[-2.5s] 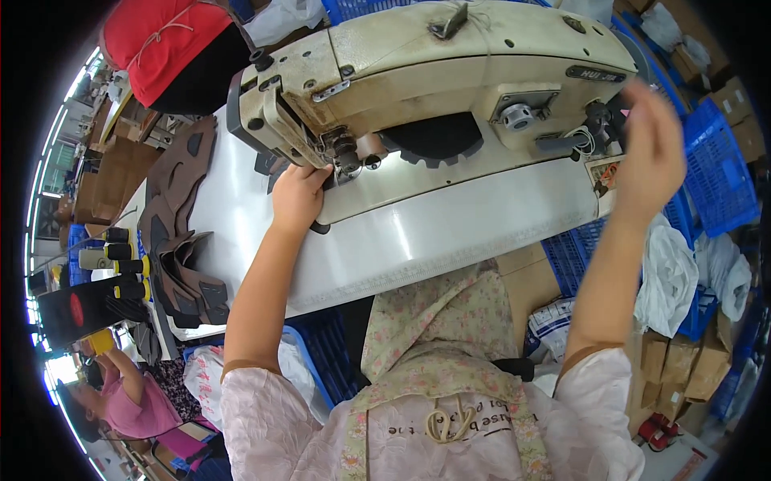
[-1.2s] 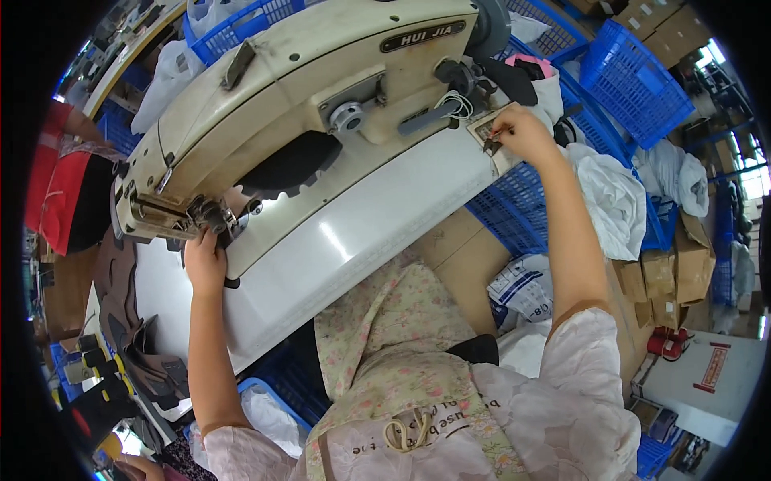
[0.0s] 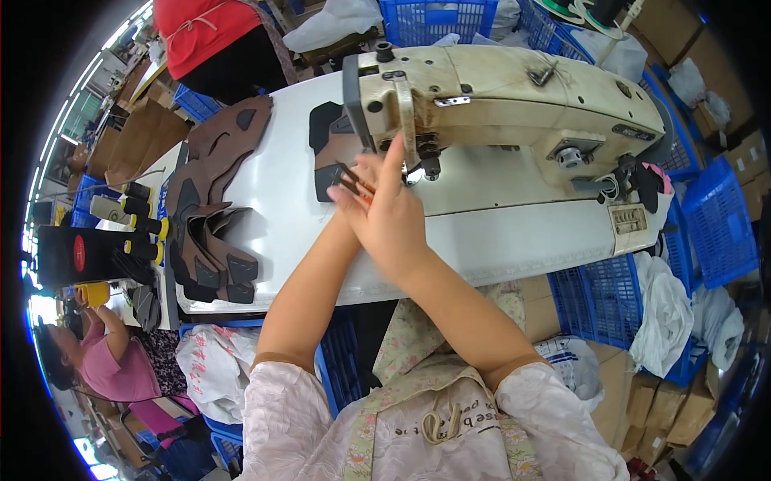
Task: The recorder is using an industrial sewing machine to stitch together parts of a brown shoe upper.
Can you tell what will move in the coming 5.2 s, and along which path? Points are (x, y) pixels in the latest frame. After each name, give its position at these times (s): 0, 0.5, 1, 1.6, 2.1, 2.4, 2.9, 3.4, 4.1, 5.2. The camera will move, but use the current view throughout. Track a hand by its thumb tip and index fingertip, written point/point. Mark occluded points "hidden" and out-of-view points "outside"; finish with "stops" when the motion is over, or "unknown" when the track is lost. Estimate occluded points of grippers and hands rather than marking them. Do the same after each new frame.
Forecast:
orange-handled thread snips: (354, 183) (410, 231) (383, 239) (359, 207) (421, 247) (618, 218) (630, 231) stops
brown shoe upper with black panels: (337, 154) (340, 144) (321, 135) (315, 140) (314, 138) (305, 163) (250, 163) (251, 178) (243, 178) (246, 183)
left hand: (396, 189)/(388, 166) (385, 180)/(390, 168) (326, 200)/(329, 179) (322, 200)/(324, 179) (323, 203)/(322, 175) (316, 201)/(315, 174) (303, 195)/(302, 171) (310, 204)/(310, 179) (301, 210)/(301, 183) (200, 275)/(187, 255)
right hand: (331, 195)/(403, 134) (392, 222)/(398, 193) (373, 215)/(362, 224) (362, 183)/(349, 192) (415, 259)/(413, 248) (618, 223)/(617, 212) (657, 193)/(656, 187) (600, 118)/(600, 109) (611, 119)/(613, 123) (308, 233)/(300, 227)

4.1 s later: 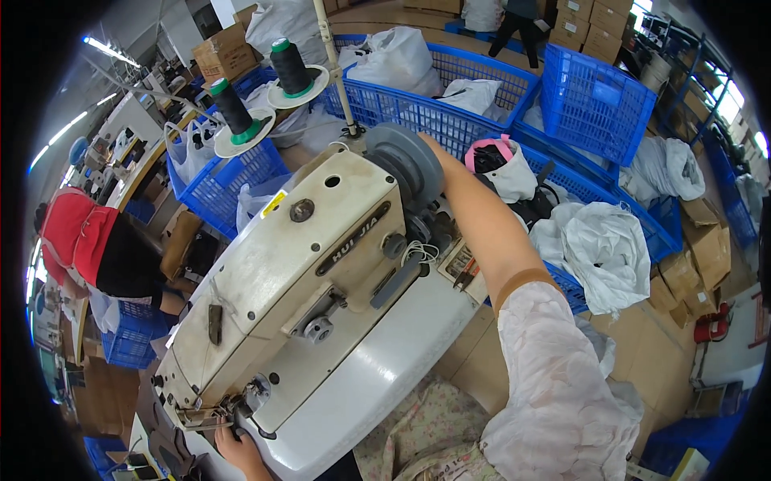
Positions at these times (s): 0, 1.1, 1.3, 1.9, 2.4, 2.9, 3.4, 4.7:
orange-handled thread snips: (467, 274) (467, 274) (467, 274) (467, 274) (467, 274) (466, 268) (470, 250) (268, 438)
brown shoe upper with black panels: (187, 439) (185, 460) outside (225, 469) outside (236, 466) (236, 463) (238, 476)
black fabric patch: hidden (243, 475) outside (318, 468) (400, 298) (404, 317) stops
left hand: (236, 435)/(222, 418) outside outside outside outside outside outside outside
right hand: (398, 154)/(407, 151) (232, 478)/(234, 464) outside/(227, 479) (323, 470)/(316, 469) (421, 293)/(408, 289) (481, 262)/(473, 253) (479, 249)/(474, 243) (279, 447)/(274, 429)

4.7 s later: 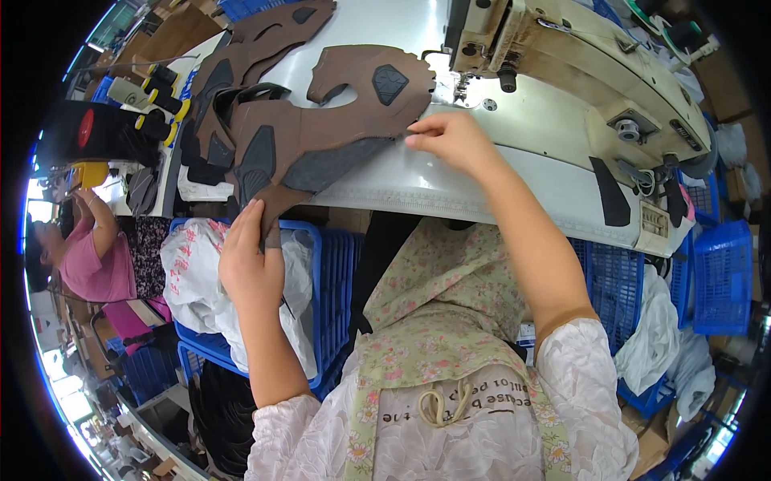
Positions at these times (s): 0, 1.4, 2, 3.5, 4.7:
orange-handled thread snips: (416, 131) (308, 288) (295, 296) (364, 326) (360, 303)
brown shoe upper with black panels: (325, 126) (288, 149) (295, 149) (115, 434) hidden
left hand: (270, 224)/(259, 204) (271, 198)/(261, 180) (277, 196)/(266, 178) unknown
right hand: (406, 150)/(412, 136) (326, 289)/(313, 271) (312, 294)/(314, 287) (376, 341)/(357, 330) (370, 312)/(359, 302)

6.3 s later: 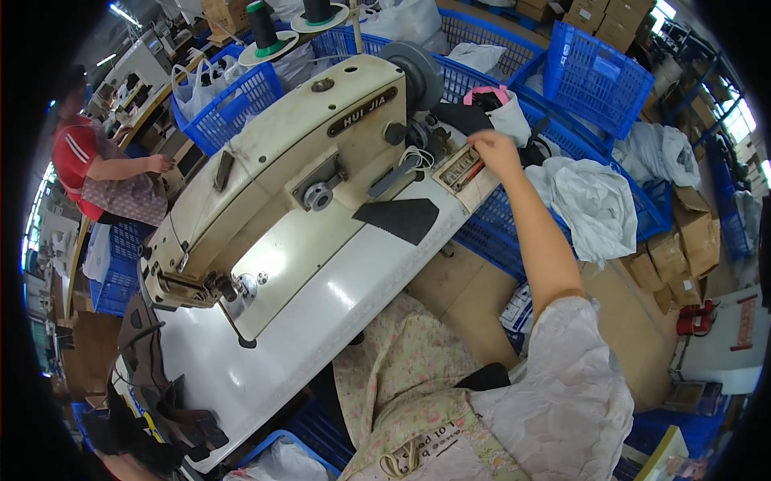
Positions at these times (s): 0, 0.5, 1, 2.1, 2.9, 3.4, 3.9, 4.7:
black fabric patch: (401, 218) (401, 218) (401, 218) (438, 173) (456, 169) stops
brown shoe upper with black panels: (133, 435) (137, 441) (135, 449) (143, 437) (225, 388) (257, 394) (298, 368) (327, 339)
black fabric patch: hidden (454, 110) (474, 75) (490, 166) (393, 339) (435, 331) (388, 282) (403, 223)
right hand: (472, 149)/(465, 142) (455, 130)/(464, 101) (474, 96)/(484, 85) (481, 190)/(469, 166) (437, 362)/(372, 345) (475, 320)/(401, 331) (397, 283)/(373, 286) (402, 254)/(404, 222)

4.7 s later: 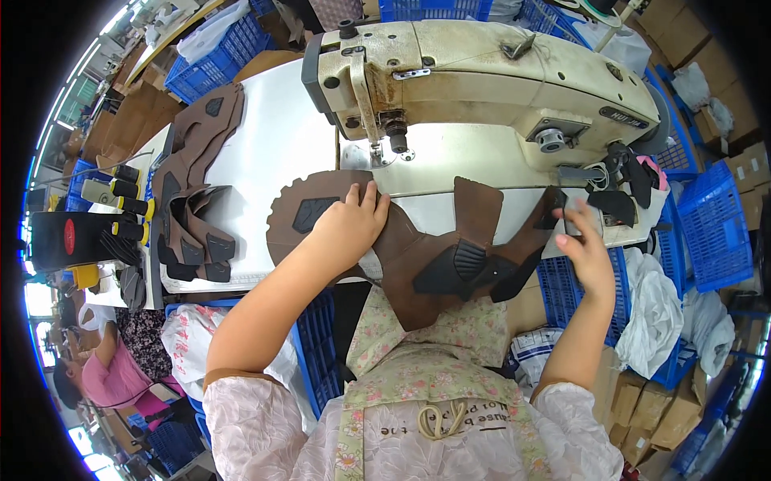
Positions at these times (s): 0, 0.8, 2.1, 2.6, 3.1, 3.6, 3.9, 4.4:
brown shoe upper with black panels: (416, 253) (407, 242) (399, 230) (403, 229) (402, 230) (400, 231) (400, 230) (397, 225)
black fabric patch: (572, 214) (406, 182) (399, 168) (406, 176) (399, 170) stops
left hand: (357, 230)/(382, 192) (372, 221)/(387, 183) (374, 199)/(385, 166) (376, 203)/(382, 172) (377, 202)/(382, 170) (374, 201)/(382, 170) (363, 203)/(379, 174) (361, 202)/(379, 175)
right hand: (559, 238)/(567, 212) (412, 205)/(409, 181) (413, 188)/(408, 168) (413, 192)/(409, 171) (412, 192)/(408, 172) stops

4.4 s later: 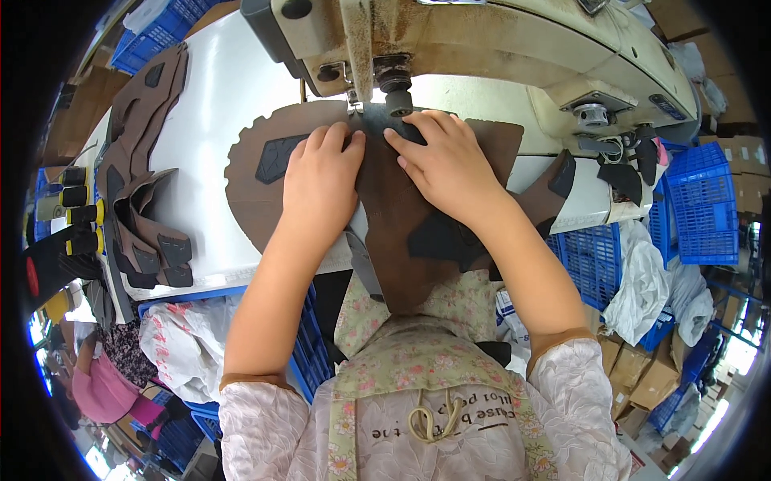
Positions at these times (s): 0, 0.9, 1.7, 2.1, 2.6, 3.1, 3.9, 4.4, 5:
brown shoe upper with black panels: (383, 198) (374, 196) (370, 195) (368, 192) (359, 187) (344, 179) (335, 171) (338, 167) (342, 160)
left hand: (337, 172)/(359, 136) (318, 166)/(357, 127) (317, 166)/(352, 130) (312, 167)/(348, 127) (302, 150)/(342, 119) (302, 140)/(322, 112) (315, 140)/(324, 113) (311, 166)/(323, 134) (318, 159)/(327, 130)
right hand: (406, 161)/(394, 137) (403, 153)/(379, 125) (421, 152)/(400, 132) (421, 153)/(397, 130) (408, 157)/(391, 131) (393, 167)/(380, 141) (380, 166)/(367, 140) (381, 174)/(375, 150) (385, 158)/(378, 137)

